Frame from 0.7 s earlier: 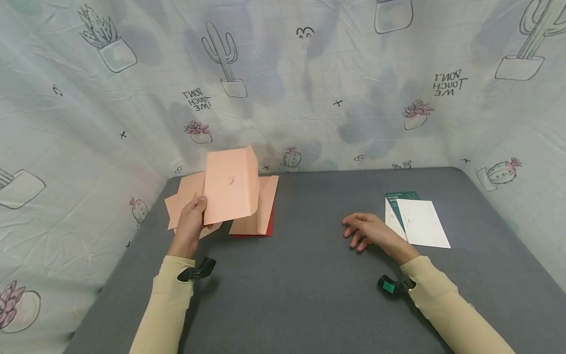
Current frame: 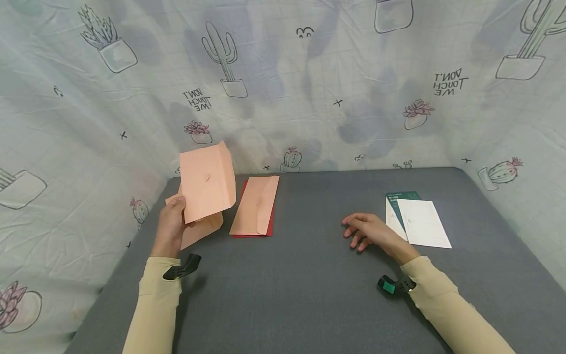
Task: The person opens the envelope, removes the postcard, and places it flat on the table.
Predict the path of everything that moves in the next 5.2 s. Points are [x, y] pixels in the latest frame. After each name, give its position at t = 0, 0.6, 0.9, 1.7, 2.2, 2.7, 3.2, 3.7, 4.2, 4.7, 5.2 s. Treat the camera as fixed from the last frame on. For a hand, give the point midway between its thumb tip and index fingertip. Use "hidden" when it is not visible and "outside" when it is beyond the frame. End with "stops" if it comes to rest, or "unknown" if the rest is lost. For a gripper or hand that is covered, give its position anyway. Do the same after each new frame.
pink envelope: [208, 182] [195, 183] [193, 185] [189, 192] [192, 197] [193, 200] [193, 204] [192, 208] stops
left hand: [180, 195] [166, 198] [165, 200] [166, 207] [165, 212] [168, 215] [168, 220] [164, 220] [172, 203] [193, 194] [225, 204]

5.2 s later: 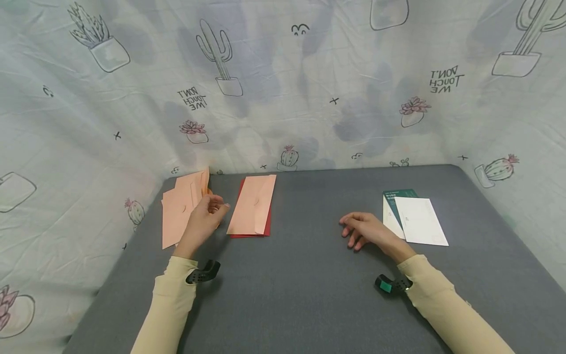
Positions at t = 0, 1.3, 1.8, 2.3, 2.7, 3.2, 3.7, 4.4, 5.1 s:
pink envelope: [252, 205] [255, 205] [252, 210] [259, 213] stops
left hand: [221, 204] [246, 215] [238, 214] [235, 219] [247, 220] [244, 214] [248, 220] [243, 218] [239, 218]

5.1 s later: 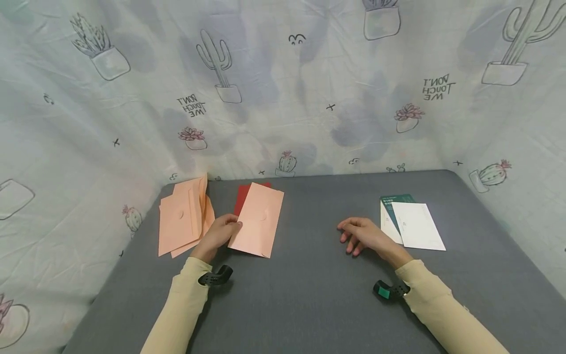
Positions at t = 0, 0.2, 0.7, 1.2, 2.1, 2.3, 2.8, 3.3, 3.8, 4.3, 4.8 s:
pink envelope: [257, 219] [261, 219] [276, 220] [289, 230] [308, 252] [311, 255] stops
left hand: [238, 223] [241, 219] [257, 217] [271, 234] [292, 258] [294, 260] [296, 259] [298, 256] [308, 269] stops

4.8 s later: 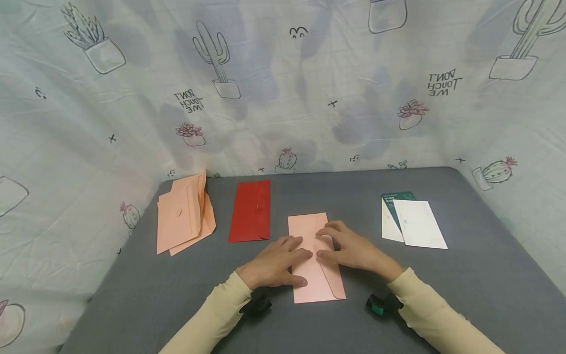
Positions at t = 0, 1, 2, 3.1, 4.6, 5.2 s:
right hand: [316, 246] [313, 255] [315, 255] [316, 253] [334, 234] [336, 239]

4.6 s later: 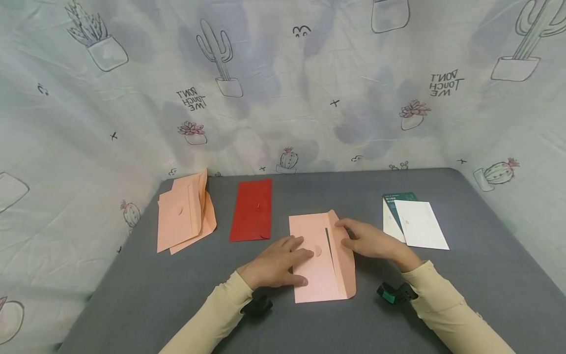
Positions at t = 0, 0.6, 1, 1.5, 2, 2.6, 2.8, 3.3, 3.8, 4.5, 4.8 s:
right hand: [336, 234] [337, 238] [340, 247] [335, 245] [332, 248] [331, 246] [330, 246] [328, 246] [326, 247] stops

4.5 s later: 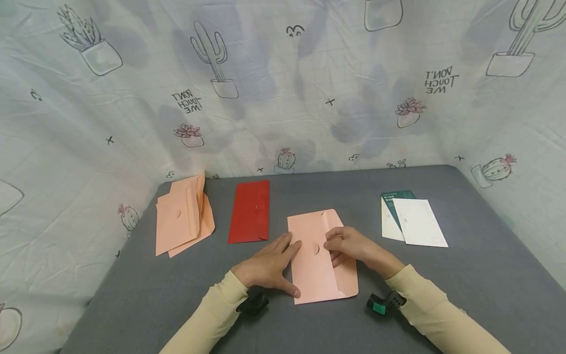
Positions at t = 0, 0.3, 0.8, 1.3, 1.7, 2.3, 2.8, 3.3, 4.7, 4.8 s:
right hand: [321, 246] [321, 247] [323, 241] [325, 236] [329, 231] [327, 230] [331, 227] [334, 225] stops

